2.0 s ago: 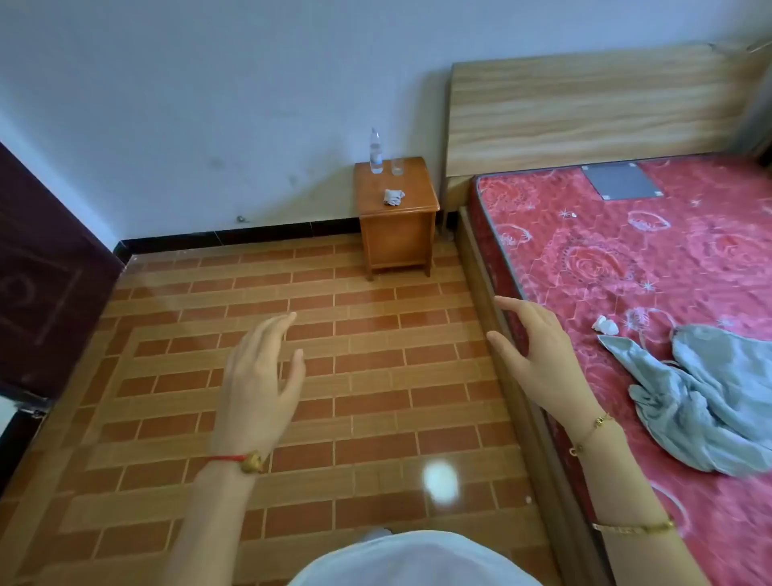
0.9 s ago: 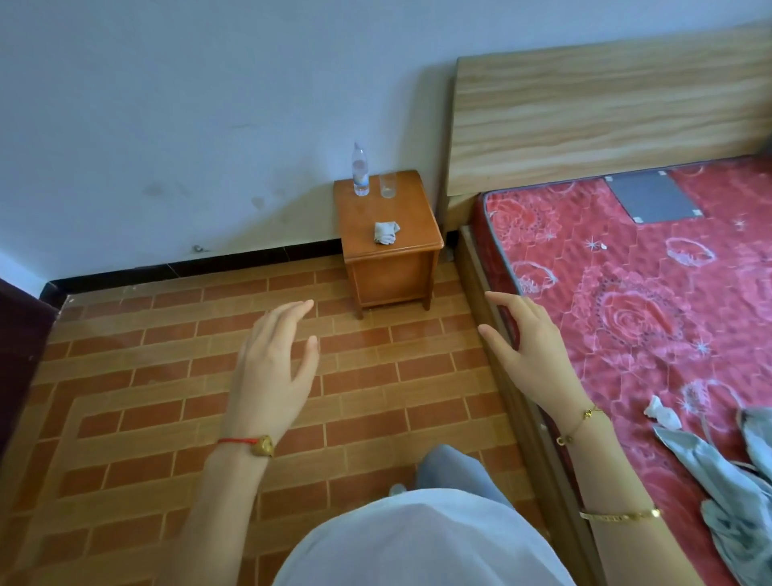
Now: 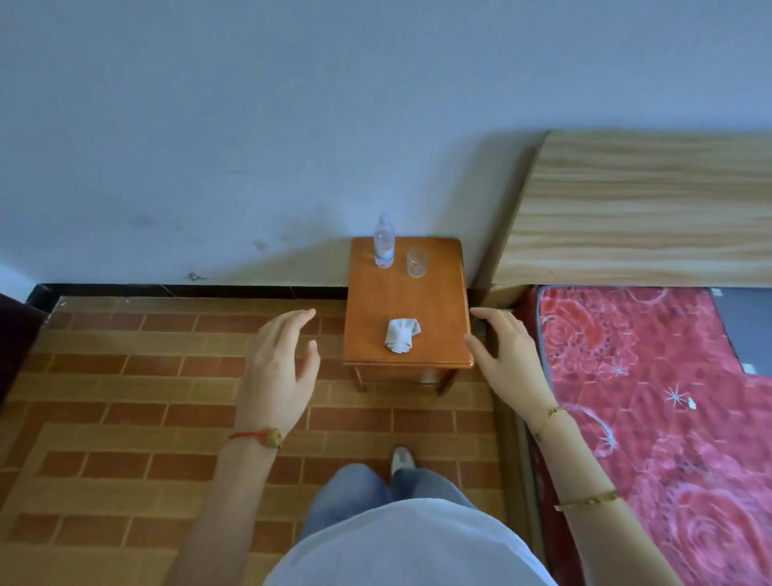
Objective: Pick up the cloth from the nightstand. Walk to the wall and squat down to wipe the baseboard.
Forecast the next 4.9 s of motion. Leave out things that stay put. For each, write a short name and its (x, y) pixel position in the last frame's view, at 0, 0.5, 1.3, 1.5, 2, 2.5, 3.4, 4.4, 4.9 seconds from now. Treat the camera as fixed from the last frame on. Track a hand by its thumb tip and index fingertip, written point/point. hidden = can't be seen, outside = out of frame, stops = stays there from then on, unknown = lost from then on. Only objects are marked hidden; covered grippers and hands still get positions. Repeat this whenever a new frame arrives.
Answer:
small light grey cloth: (402, 335) (402, 335) (395, 332) (395, 332) (393, 311) (375, 293) (152, 393) outside outside
left hand: (309, 345)/(310, 315) (341, 313)/(341, 297) (356, 344)/(352, 331) (356, 345)/(352, 331) (325, 328)/(327, 317) (259, 351)/(264, 336) outside outside unknown
right hand: (466, 336)/(471, 310) (430, 304)/(437, 287) (391, 337)/(400, 322) (394, 338)/(397, 324) (391, 317)/(392, 301) (374, 301)/(373, 278) (153, 405)/(138, 380) outside outside

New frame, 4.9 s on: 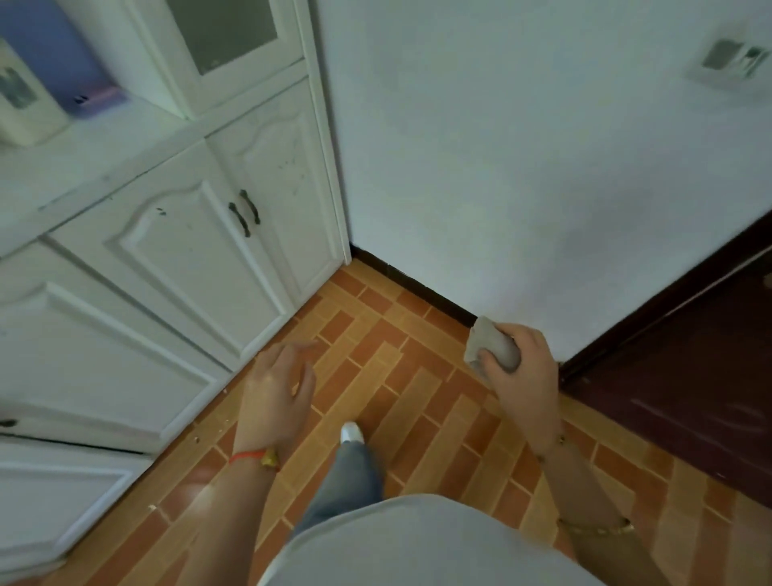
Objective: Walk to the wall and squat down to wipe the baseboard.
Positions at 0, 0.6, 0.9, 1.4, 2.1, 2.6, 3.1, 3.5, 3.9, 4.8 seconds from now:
small light grey cloth: (492, 347) (401, 202) (399, 186) (398, 171) (373, 247) (363, 269) (358, 273) (349, 267) (356, 268) (347, 265)
left hand: (305, 367)/(314, 348) (271, 188)/(279, 181) (286, 156)/(295, 150) (314, 142)/(320, 142) (337, 232)/(340, 234) (343, 280)/(345, 277) (341, 286)/(344, 280) stops
right hand: (482, 354)/(492, 329) (395, 205)/(404, 192) (394, 189)/(403, 176) (394, 172)/(402, 166) (371, 248)/(377, 243) (362, 270)/(365, 264) (358, 278)/(357, 268) (349, 271)/(350, 263) (353, 268)/(360, 266) (348, 268)/(349, 262)

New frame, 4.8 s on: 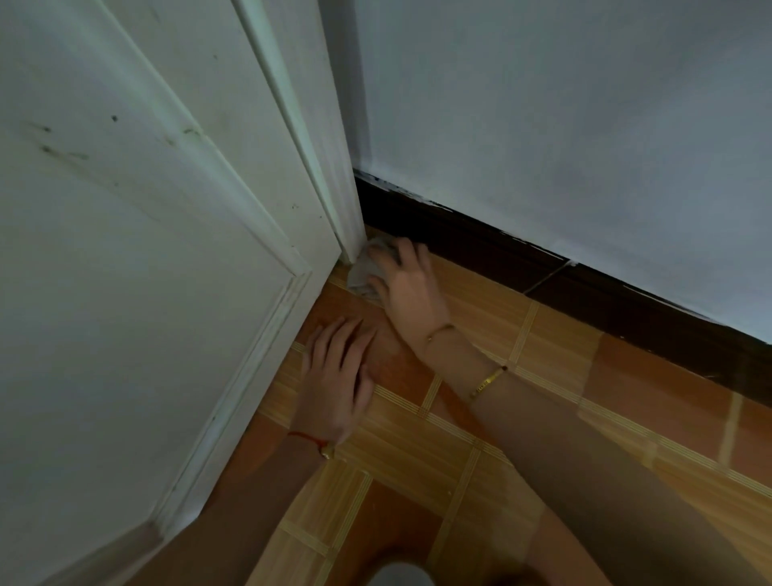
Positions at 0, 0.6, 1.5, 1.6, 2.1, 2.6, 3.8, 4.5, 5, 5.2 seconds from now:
small light grey cloth: (372, 268) (407, 283) (458, 298) (476, 301) (450, 250) (416, 238) (507, 274) (399, 242) (577, 304) (556, 296)
left hand: (364, 363)/(368, 326) (364, 364)/(369, 328) (365, 367)/(370, 330) (365, 367)/(370, 331) (363, 366)/(369, 329) (364, 365)/(368, 328) (364, 365)/(370, 328) (363, 366)/(368, 330) (367, 365)/(369, 332) (404, 367)/(401, 333)
right hand: (378, 280)/(375, 253) (413, 295)/(413, 267) (462, 306)/(468, 280) (482, 307)/(496, 284) (445, 241)/(474, 254) (413, 229)/(441, 240) (515, 268)/(533, 282) (393, 233)/(418, 246) (586, 294)/(607, 311) (558, 281)/(582, 297)

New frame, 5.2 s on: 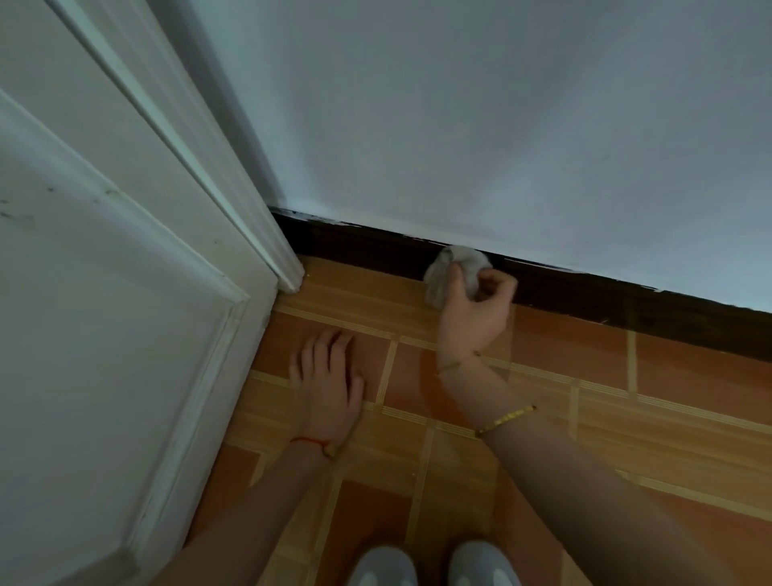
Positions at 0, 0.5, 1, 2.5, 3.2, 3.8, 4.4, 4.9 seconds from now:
small light grey cloth: (457, 275) (547, 298) (451, 294) (485, 282) (504, 298) (571, 312) (587, 300) (532, 296)
left hand: (352, 368)/(346, 340) (396, 366)/(395, 336) stops
right hand: (455, 264)/(477, 272) (551, 287)/(569, 295) (445, 285)/(466, 289) (480, 273)/(503, 278) (498, 288)/(522, 293) (569, 303)/(595, 306) (587, 293)/(613, 301) (530, 291)/(552, 291)

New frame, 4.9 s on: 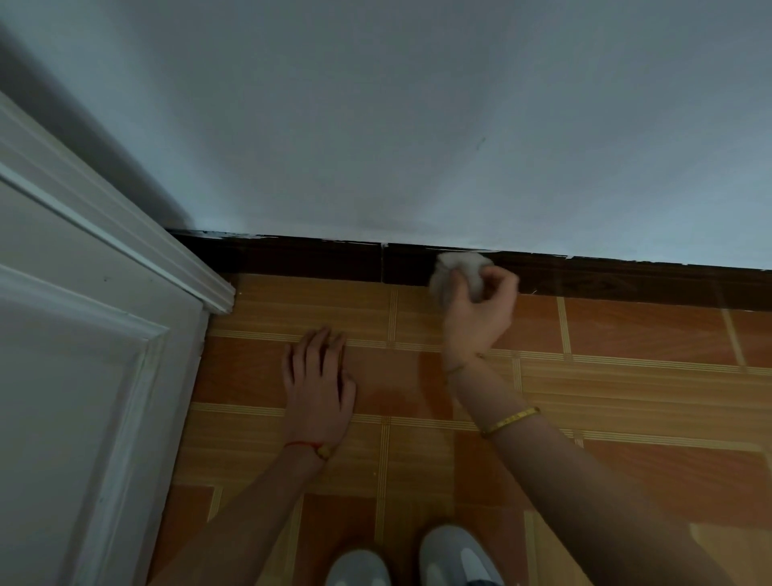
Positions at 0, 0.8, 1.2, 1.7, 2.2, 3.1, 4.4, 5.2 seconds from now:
small light grey cloth: (460, 278) (489, 295) (506, 285) (581, 281) (583, 298) (596, 289) (671, 297) (634, 289)
left hand: (343, 370)/(339, 339) (342, 371)/(339, 339) (410, 364)/(408, 334) (437, 362)/(432, 334) (437, 362)/(432, 333) (438, 361)/(433, 333) (487, 352)/(483, 320) (489, 353)/(486, 322)
right hand: (457, 274)/(478, 270) (486, 295)/(505, 288) (506, 282)/(527, 277) (579, 277)/(610, 274) (582, 294)/(610, 290) (592, 284)/(620, 281) (669, 291)/(697, 286) (633, 282)/(662, 278)

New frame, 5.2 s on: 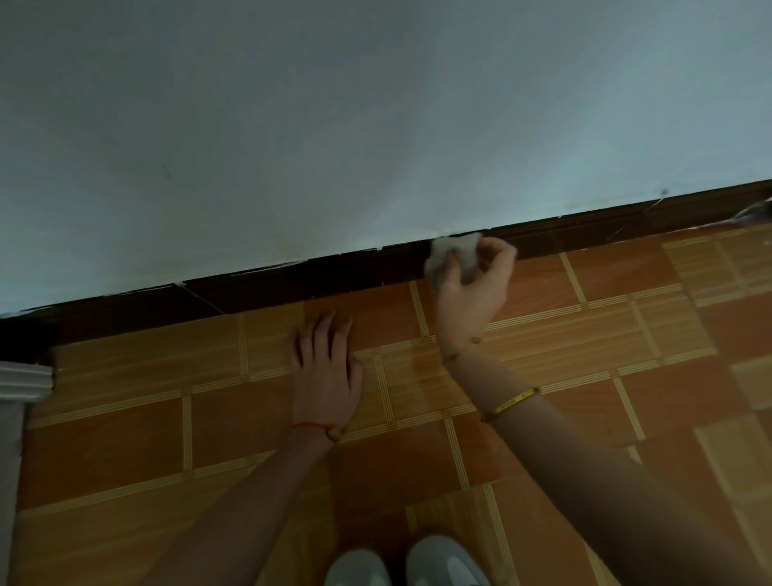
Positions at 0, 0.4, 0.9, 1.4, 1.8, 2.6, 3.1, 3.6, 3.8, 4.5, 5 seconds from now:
small light grey cloth: (452, 260) (456, 270) (393, 292) (451, 268) (520, 248) (470, 260) (525, 253) (483, 275) (522, 265) (535, 264) (494, 280)
left hand: (350, 354)/(344, 323) (348, 355)/(344, 322) (348, 355)/(344, 323) (348, 355)/(342, 327) (387, 343)/(383, 311) (408, 339)/(398, 308) (408, 338)/(398, 308) (408, 339)/(400, 307) (410, 339)/(399, 308) (422, 343)/(402, 312) (431, 338)/(416, 309)
right hand: (449, 254)/(473, 243) (456, 267)/(478, 255) (402, 304)/(407, 280) (451, 265)/(473, 248) (521, 244)/(543, 232) (470, 259)/(489, 239) (524, 250)/(546, 235) (485, 284)/(496, 262) (524, 273)/(541, 253) (535, 272)/(552, 252) (499, 285)/(505, 262)

